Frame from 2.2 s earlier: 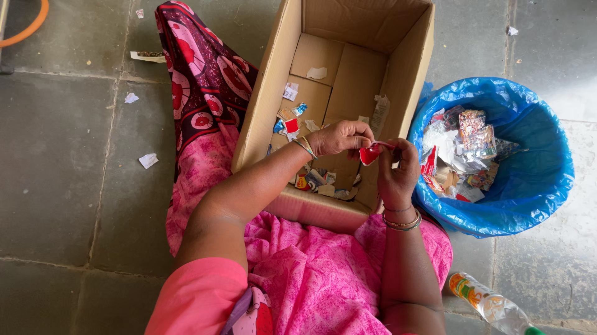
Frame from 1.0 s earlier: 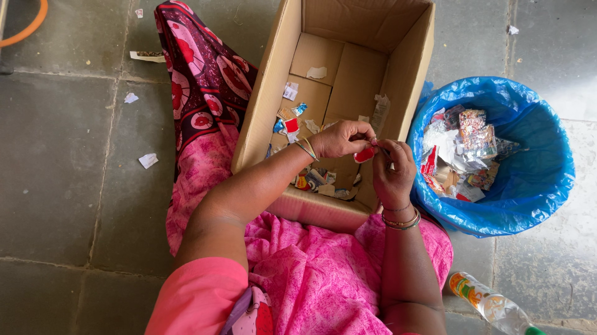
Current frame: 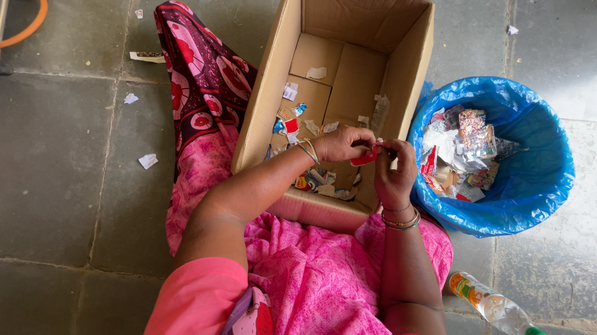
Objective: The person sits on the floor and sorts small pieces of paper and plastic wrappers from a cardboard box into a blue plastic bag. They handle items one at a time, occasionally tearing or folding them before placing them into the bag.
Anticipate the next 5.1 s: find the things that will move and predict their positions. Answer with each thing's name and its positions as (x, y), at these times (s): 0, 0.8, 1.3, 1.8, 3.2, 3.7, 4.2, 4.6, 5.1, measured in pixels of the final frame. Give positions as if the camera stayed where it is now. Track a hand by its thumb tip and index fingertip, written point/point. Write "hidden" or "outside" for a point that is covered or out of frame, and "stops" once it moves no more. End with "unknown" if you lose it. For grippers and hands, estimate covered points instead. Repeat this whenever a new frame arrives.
red oval cardboard scrap: (365, 157) (371, 150) (379, 142) (382, 145) (435, 160) stops
plain brown cardboard scrap: hidden hidden hidden hidden hidden hidden (340, 148) (364, 149) (433, 121)
left hand: (370, 153)/(373, 149) (371, 154)/(386, 110) (369, 136)/(371, 137) (369, 142)/(373, 139) (325, 151)/(339, 147) (328, 154)/(338, 145) (332, 150)/(340, 146) (359, 148)/(364, 149) (318, 181)/(330, 183)
right hand: (382, 148)/(386, 145) (378, 148)/(382, 133) (388, 147)/(398, 131) (383, 150)/(384, 137) (411, 142)/(423, 128) (405, 144)/(411, 134) (384, 150)/(384, 142) (369, 153)/(369, 146) (422, 143)/(437, 131)

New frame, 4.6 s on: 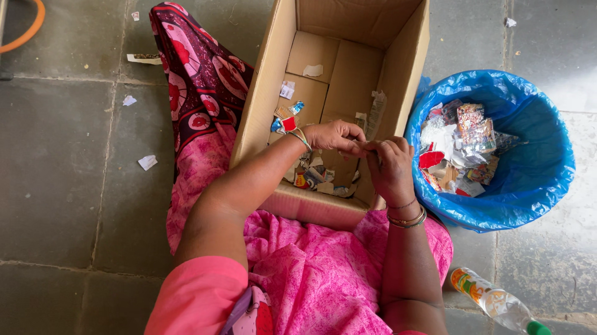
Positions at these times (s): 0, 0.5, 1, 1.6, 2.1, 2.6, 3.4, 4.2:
plain brown cardboard scrap: (362, 147) (429, 117) (436, 121) (444, 126) stops
pale pink paper scrap: hidden hidden hidden hidden hidden (351, 153) (368, 150) (374, 145)
left hand: (358, 147)/(363, 147) (319, 181)/(331, 183) (315, 181)/(325, 181) (312, 181)/(317, 178) (325, 170)/(324, 164) (356, 145)/(360, 137) (309, 147)/(311, 142) (307, 157)/(309, 151)
right hand: (367, 151)/(367, 144) (420, 140)/(435, 127) (416, 140)/(436, 122) (414, 141)/(426, 124) (405, 140)/(408, 129) (356, 166)/(347, 146) (378, 149)/(375, 141) (386, 148)/(389, 135)

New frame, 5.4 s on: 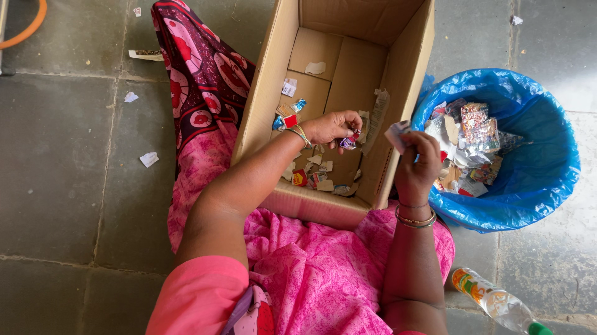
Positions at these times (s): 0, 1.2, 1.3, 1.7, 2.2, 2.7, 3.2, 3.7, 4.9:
purple and silver foil wrapper: (349, 140) (370, 137) (371, 137) (369, 139) (371, 141) (367, 140) (365, 142) (364, 145) (372, 138)
left hand: (352, 134)/(357, 131) (364, 136)/(360, 132) (364, 137)/(361, 132) (363, 137)/(364, 124) (363, 138)/(369, 127) (363, 133)/(367, 123) (361, 134)/(369, 125) (364, 134)/(369, 123) (368, 139)/(366, 134)
right hand: (413, 145)/(409, 136) (372, 146)/(374, 140) (372, 146)/(375, 139) (381, 143)/(383, 139) (391, 142)/(396, 137) (376, 147)/(381, 135) (376, 145)/(372, 136) (373, 147)/(369, 136) (370, 147)/(373, 137)

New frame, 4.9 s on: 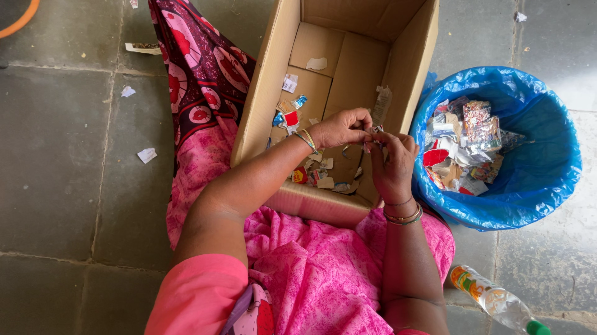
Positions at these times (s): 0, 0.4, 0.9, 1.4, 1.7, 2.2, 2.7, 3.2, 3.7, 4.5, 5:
purple and silver foil wrapper: (375, 136) (452, 124) (494, 138) stops
red square cardboard scrap: (291, 118) (308, 123) (330, 129) (351, 134) (368, 143) (373, 144) (374, 145) (383, 139) (378, 138) (426, 123) (491, 98)
tan corrugated cardboard strip: hidden hidden hidden hidden hidden hidden hidden (337, 129) (340, 129) (344, 127) (367, 138)
left hand: (370, 137)/(368, 131) (302, 114)/(306, 109) (297, 111)/(293, 103) (348, 134)/(350, 132) (363, 144)/(368, 142) (290, 124)/(291, 118) (299, 130)/(299, 126) (338, 129)/(338, 121) (342, 123)/(347, 119) (346, 118)/(347, 116) (361, 136)/(365, 133)
right hand: (373, 145)/(376, 135) (438, 140)/(465, 123) (419, 138)/(443, 119) (377, 146)/(380, 137) (367, 150)/(371, 132) (377, 147)/(378, 137) (376, 147)/(378, 138) (387, 142)/(388, 132) (388, 143)/(385, 139) (421, 137)/(439, 121) (373, 144)/(376, 131)

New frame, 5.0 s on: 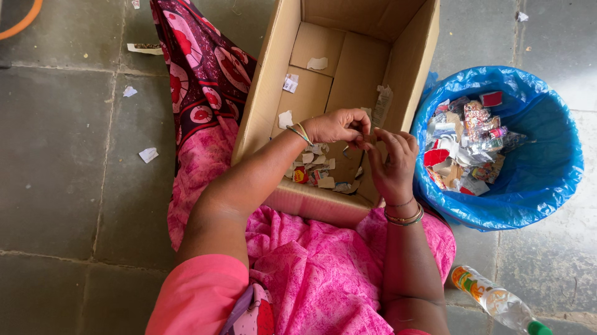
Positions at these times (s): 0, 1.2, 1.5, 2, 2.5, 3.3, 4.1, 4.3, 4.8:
tan corrugated cardboard strip: (368, 139) (369, 136) (368, 138) (375, 134) (372, 137) (385, 129) (385, 132) (424, 119) (459, 116)
blue and silver foil wrapper: (295, 144) (295, 144) (295, 144) (295, 144) (304, 137) (319, 124) (323, 126) (327, 127) (358, 133)
left hand: (362, 137)/(365, 134) (348, 130)/(350, 125) (308, 142)/(310, 133) (310, 121)/(312, 113) (308, 138)/(310, 135) (330, 122)/(325, 114) (332, 120)/(327, 115) (337, 121)/(332, 115) (349, 135)/(357, 129)
right hand: (373, 145)/(377, 132) (386, 143)/(383, 137) (385, 144)/(382, 141) (394, 144)/(390, 139) (393, 146)/(390, 140) (395, 140)/(397, 135) (402, 141)/(400, 134) (433, 136)/(441, 123) (369, 147)/(378, 129)

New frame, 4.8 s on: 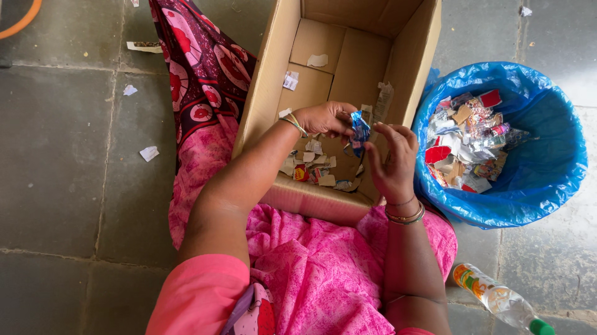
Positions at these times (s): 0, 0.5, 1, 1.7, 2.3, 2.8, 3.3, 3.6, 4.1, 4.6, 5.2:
blue and silver foil wrapper: (359, 131) (371, 126) (371, 117) (371, 132) (468, 162) stops
reddish-brown cardboard strip: hidden hidden hidden hidden hidden (361, 125) (378, 116) (376, 117) (378, 117) (393, 119) (395, 120)
white paper scrap: (285, 114) (285, 114) (285, 114) (285, 114) (285, 114) (285, 114) hidden hidden hidden (331, 98) (336, 103)
left hand: (350, 133)/(358, 126) (356, 126)/(361, 125) (362, 127)/(360, 121) (363, 120)/(358, 119) (358, 108)/(358, 111) (364, 114)/(367, 112) (295, 123)/(300, 108) (291, 127)/(297, 111) (296, 126)/(296, 119) (338, 102)/(326, 103) (333, 98)/(331, 95)
right hand: (370, 145)/(379, 127) (376, 144)/(372, 138) (386, 144)/(383, 135) (392, 139)/(389, 131) (423, 137)/(431, 121) (362, 145)/(358, 133) (379, 141)/(377, 127) (376, 140)/(375, 128) (378, 141)/(377, 128) (392, 138)/(398, 133) (394, 138)/(403, 132)

